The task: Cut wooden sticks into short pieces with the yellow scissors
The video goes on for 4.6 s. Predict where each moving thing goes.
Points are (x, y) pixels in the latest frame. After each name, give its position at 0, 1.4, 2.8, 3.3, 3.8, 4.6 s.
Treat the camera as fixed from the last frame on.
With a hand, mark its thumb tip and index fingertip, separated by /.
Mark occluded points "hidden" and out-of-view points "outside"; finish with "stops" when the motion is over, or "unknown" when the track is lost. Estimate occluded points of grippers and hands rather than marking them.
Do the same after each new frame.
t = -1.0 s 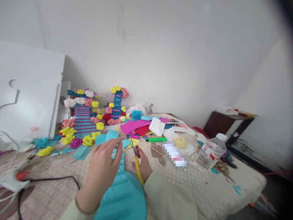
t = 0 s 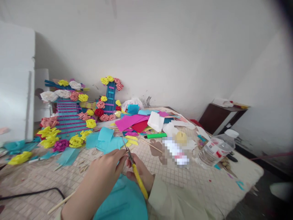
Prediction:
scissors with yellow and red handles: (134, 165) (132, 170) (122, 156) (122, 156) (131, 155) (129, 157)
long thin wooden stick: (87, 183) (93, 175) (94, 143) (95, 145) (95, 149) (91, 165)
left hand: (124, 157)/(126, 158) (133, 160)/(128, 157) (124, 170)/(119, 152) (125, 169)/(120, 153) (116, 156)/(121, 148) (112, 153)/(120, 144)
right hand: (127, 174)/(126, 163) (122, 184)/(128, 150) (115, 170)/(115, 163) unknown

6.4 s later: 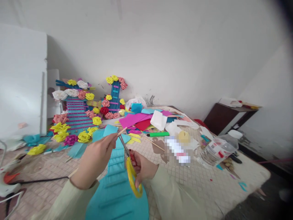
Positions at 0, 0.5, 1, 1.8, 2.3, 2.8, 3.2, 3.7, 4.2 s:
scissors with yellow and red handles: (129, 159) (130, 157) (132, 155) (131, 157) (130, 157) (132, 159) (135, 162) (138, 169) (139, 172)
long thin wooden stick: (98, 153) (100, 150) (93, 157) (94, 161) (93, 162) (95, 163) (99, 163) (106, 169) (108, 172)
left hand: (115, 139)/(117, 140) (113, 137)/(114, 135) (117, 140)/(118, 139) (121, 146)/(121, 150) (120, 148)/(122, 149) (124, 148)/(123, 151) (128, 151)/(129, 150) (135, 165)/(136, 161) (134, 172)/(134, 176)

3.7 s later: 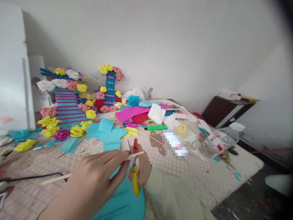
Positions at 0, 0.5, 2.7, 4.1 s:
scissors with yellow and red handles: (134, 164) (135, 167) hidden (130, 159)
long thin wooden stick: (93, 168) (97, 171) (95, 177) (84, 168)
left hand: (127, 163)/(131, 158) (127, 171)/(128, 173) (128, 176)/(134, 168) (113, 150)/(120, 149)

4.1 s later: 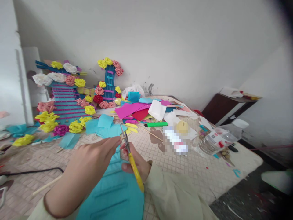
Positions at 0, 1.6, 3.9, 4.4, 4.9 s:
left hand: (113, 146)/(119, 145) (116, 144)/(118, 143) (111, 146)/(123, 139) (109, 148)/(123, 139) (121, 146)/(123, 147)

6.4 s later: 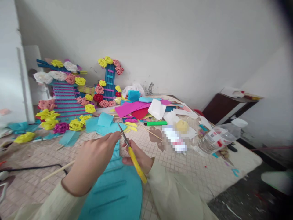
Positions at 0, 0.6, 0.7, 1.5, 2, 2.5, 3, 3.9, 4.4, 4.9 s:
scissors with yellow and red handles: (130, 148) (140, 139) (142, 141) (149, 147) stops
long thin wooden stick: (85, 156) (97, 146) (97, 146) (100, 142) (104, 147) (100, 153) (84, 160) (79, 161) (80, 162) (79, 169)
left hand: (110, 142)/(117, 139) (109, 131)/(115, 125) (109, 132)/(115, 125) (121, 140)/(123, 140) (119, 148)/(124, 149) (113, 151)/(121, 150) (100, 156)/(109, 154) (100, 154)/(108, 148) (99, 154)/(107, 148) (99, 153)/(106, 146)
right hand: (118, 163)/(123, 148) (137, 147)/(140, 136) (143, 146)/(143, 138) (138, 138)/(137, 132) (129, 144)/(127, 141) (123, 147)/(126, 148) (110, 152)/(117, 153) (111, 149)/(115, 150) (108, 149)/(114, 150) (109, 145)/(113, 152)

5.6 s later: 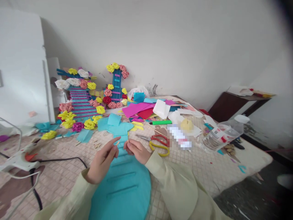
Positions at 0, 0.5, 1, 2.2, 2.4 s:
scissors with yellow and red handles: (155, 143) (155, 143) (155, 143) (145, 135) (138, 145)
long thin wooden stick: (110, 154) (116, 152) (111, 151) (95, 151) (91, 151)
left hand: (116, 146)/(121, 140) (121, 150)/(123, 148) (119, 149)/(117, 150) unknown
right hand: (127, 142)/(126, 151) (123, 150)/(122, 157) (118, 155)/(117, 160) (144, 140)/(148, 132) (132, 150)/(138, 136)

